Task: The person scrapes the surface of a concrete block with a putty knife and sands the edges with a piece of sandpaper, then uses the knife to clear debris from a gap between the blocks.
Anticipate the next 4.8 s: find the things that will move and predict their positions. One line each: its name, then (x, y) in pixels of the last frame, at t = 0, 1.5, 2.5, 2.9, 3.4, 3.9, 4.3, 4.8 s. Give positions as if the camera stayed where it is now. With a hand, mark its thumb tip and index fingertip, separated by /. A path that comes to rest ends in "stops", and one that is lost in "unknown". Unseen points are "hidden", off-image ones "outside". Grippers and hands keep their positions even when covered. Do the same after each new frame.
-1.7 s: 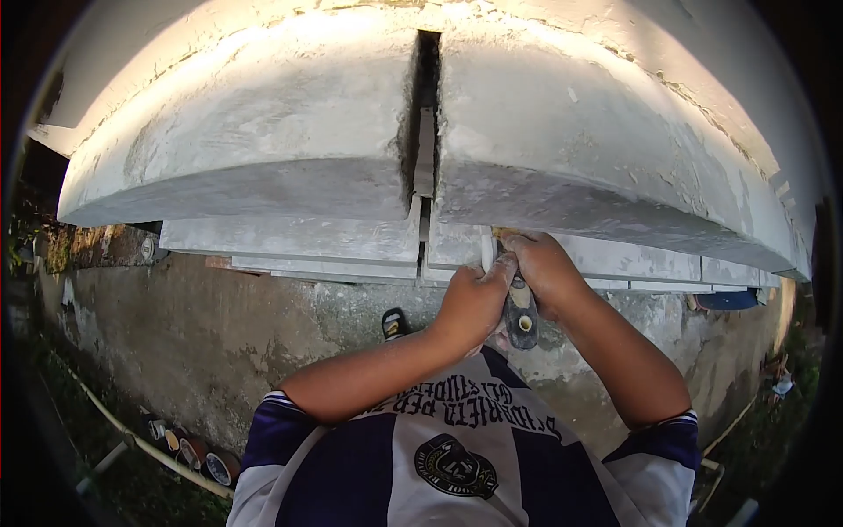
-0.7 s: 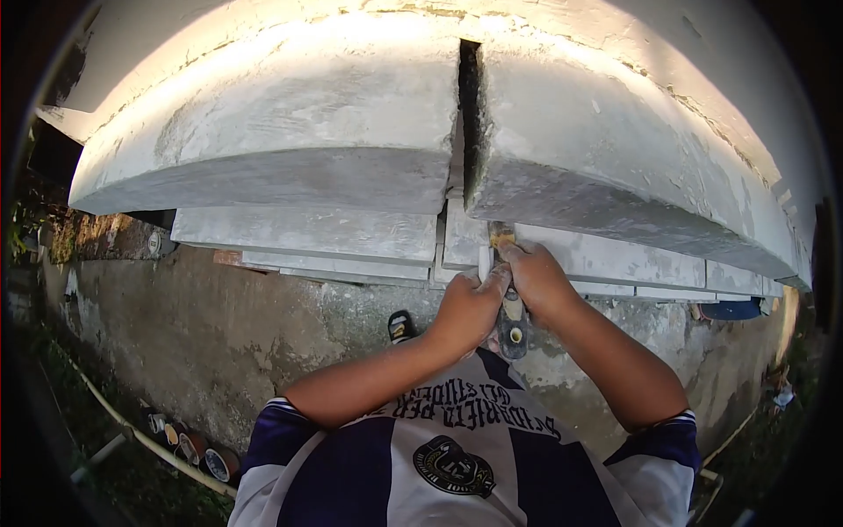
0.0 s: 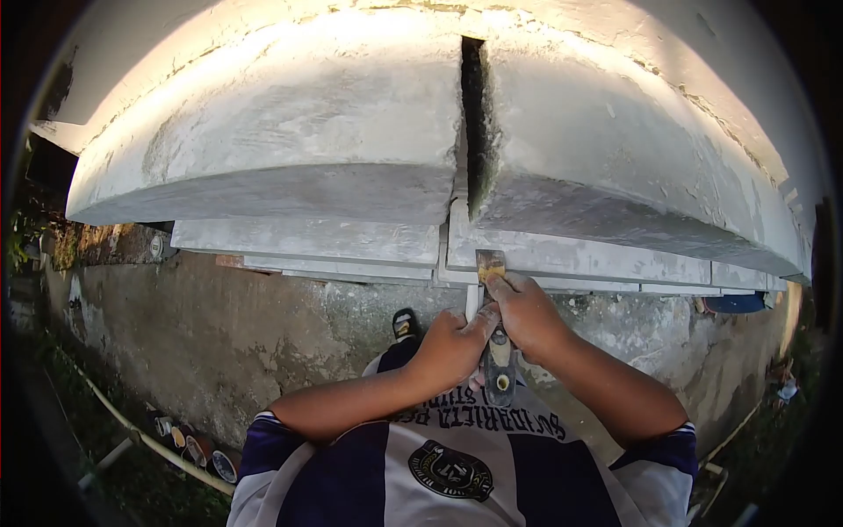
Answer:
rusty putty knife with gray handle: (497, 320) (471, 300) (499, 286) (479, 297) (392, 277) (375, 273) (371, 273) (367, 276)
folded white sandpaper: (473, 302) (444, 285) (498, 302) (547, 268) (581, 253) (554, 251) (533, 244) (506, 235)
left hand: (494, 299)/(498, 327) (468, 286)/(477, 299) (514, 329)/(511, 297) (494, 313)/(479, 300) (398, 283)/(395, 283) (378, 269)/(379, 278) (371, 271)/(376, 278) (368, 281)/(370, 284)
right hand: (489, 274)/(482, 283) (485, 270)/(472, 272) (495, 300)/(503, 296) (550, 265)/(547, 248) (574, 249)/(581, 241) (543, 243)/(548, 237) (453, 232)/(459, 221) (499, 231)/(508, 225)

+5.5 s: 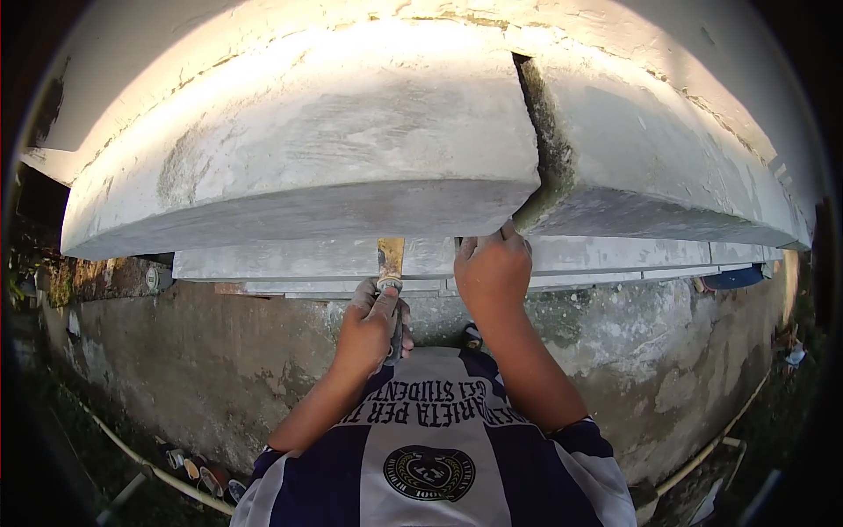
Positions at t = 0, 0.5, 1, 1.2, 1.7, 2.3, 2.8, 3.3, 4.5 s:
folded white sandpaper: (477, 242) (517, 233) (585, 246) (478, 245) (566, 247) (515, 239) (433, 235) (470, 236) (387, 237)
right hand: (475, 237)/(483, 223) (513, 248)/(520, 238) (580, 254)/(588, 244) (477, 261)/(484, 243) (570, 261)/(577, 247) (513, 251)/(522, 236) (430, 241)/(436, 232) (468, 231)/(473, 228) (392, 254)/(398, 242)

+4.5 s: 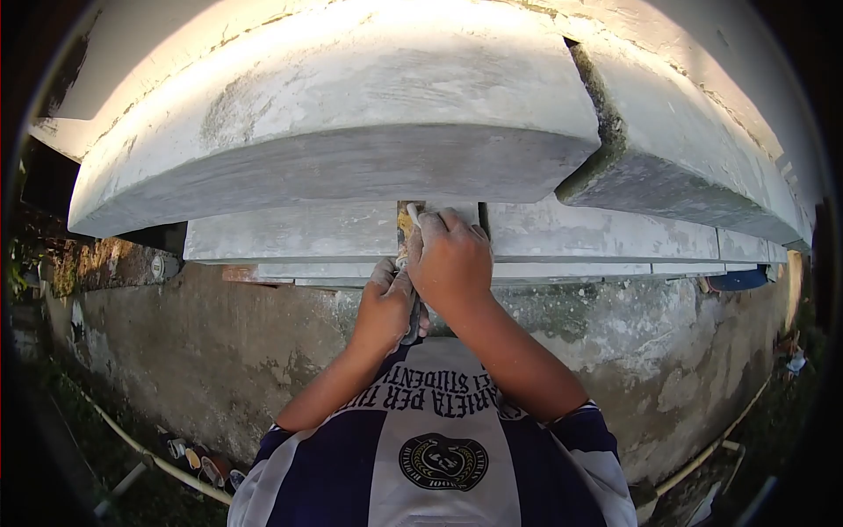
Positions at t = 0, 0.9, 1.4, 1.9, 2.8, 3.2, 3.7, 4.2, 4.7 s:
folded white sandpaper: (414, 216) (539, 219) (485, 223) (509, 239) (639, 244) (578, 229) (660, 242) (615, 234) (606, 233)
right hand: (419, 232)/(425, 221) (533, 214)/(541, 212) (495, 238)/(495, 223) (520, 258)/(517, 236) (635, 246)/(644, 238) (573, 228)/(578, 218) (658, 239)/(665, 240) (610, 227)/(616, 219) (570, 221)/(571, 209)

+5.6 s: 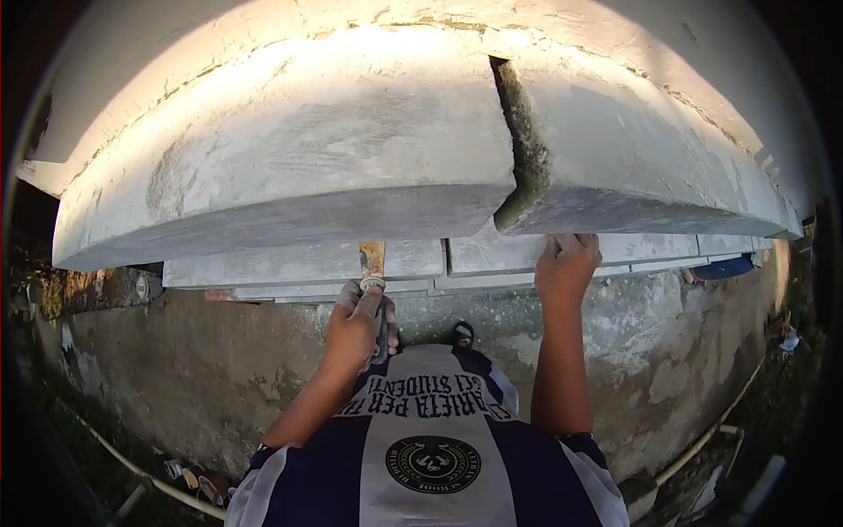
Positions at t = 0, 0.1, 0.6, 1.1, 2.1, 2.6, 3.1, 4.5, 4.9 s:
folded white sandpaper: (557, 242) (496, 242) (510, 237) (504, 234) (547, 245) (493, 239) (438, 245) (438, 245) (524, 239)
right hand: (550, 244)/(548, 229) (503, 245)/(497, 227) (510, 236)/(504, 221) (502, 239)/(498, 223) (543, 241)/(550, 233) (490, 247)/(498, 230) (455, 262)/(460, 243) (447, 260)/(450, 243) (527, 240)/(534, 232)

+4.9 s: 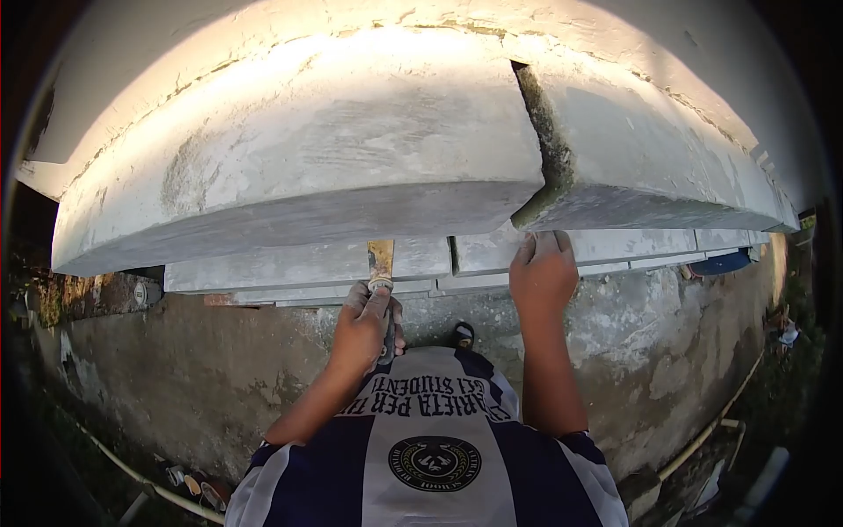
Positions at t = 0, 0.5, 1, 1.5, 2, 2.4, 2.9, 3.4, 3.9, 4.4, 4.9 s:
rusty putty knife with gray handle: (381, 286) (380, 286) (380, 288) (444, 306) (547, 293) (559, 297) (562, 301) (574, 283) (569, 298) (562, 269) (564, 282)
folded white sandpaper: (529, 237) (581, 245) (530, 252) (496, 286) (542, 322) (559, 323) (553, 323) (574, 301) (571, 325) (561, 286) (560, 299)
left hand: (382, 285)/(386, 297) (382, 286)/(386, 298) (381, 289)/(388, 296) (446, 310)/(452, 311) (551, 298)/(540, 296) (568, 294)/(569, 310) (561, 294)/(557, 306) (577, 272)/(573, 290) (573, 286)/(574, 301) (566, 260)/(567, 277) (563, 270)/(564, 279)
right hand: (532, 238)/(539, 230) (574, 244)/(582, 236) (524, 249)/(536, 237) (495, 283)/(501, 271) (555, 316)/(553, 307) (571, 302)/(569, 294) (565, 268)/(559, 283) (567, 245)/(551, 259) (564, 260)/(558, 269) (555, 237)/(551, 252) (558, 238)/(554, 252)

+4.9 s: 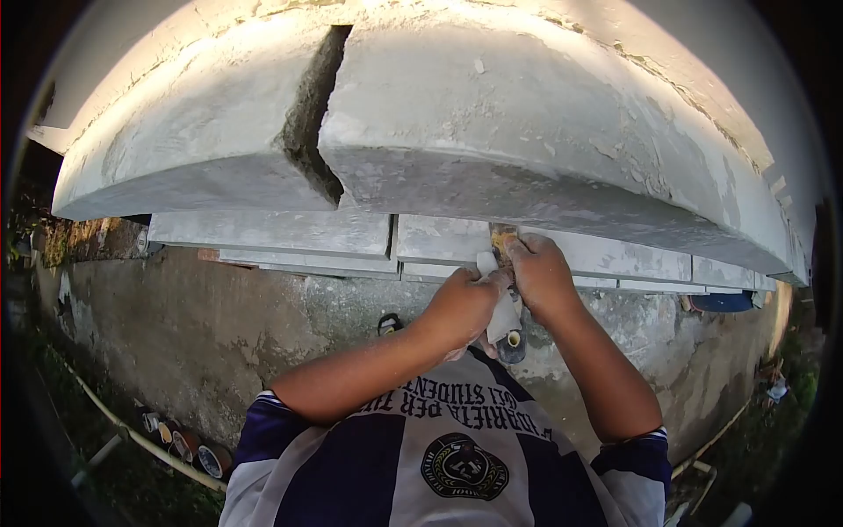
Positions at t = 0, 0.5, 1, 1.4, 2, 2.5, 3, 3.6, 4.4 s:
rusty putty knife with gray handle: (510, 286) (510, 284) (512, 275) (509, 276) (505, 292) (505, 269) (497, 272) (482, 275) (467, 261)
folded white sandpaper: (499, 304) (501, 303) (505, 295) (501, 297) (497, 318) (499, 287) (490, 296) (476, 299) (456, 290)
left hand: (506, 272)/(510, 284) (504, 268)/(508, 285) (509, 265)/(516, 281) (503, 268)/(507, 281) (500, 282)/(499, 293) (502, 252)/(503, 267) (492, 268)/(496, 283) (477, 268)/(485, 282) (461, 252)/(471, 268)
right hand: (511, 237)/(509, 252) (508, 231)/(510, 244) (512, 234)/(510, 251) (509, 233)/(505, 248) (504, 244)/(507, 258) (503, 216)/(506, 233) (496, 229)/(502, 247) (477, 231)/(492, 252) (468, 219)/(467, 230)

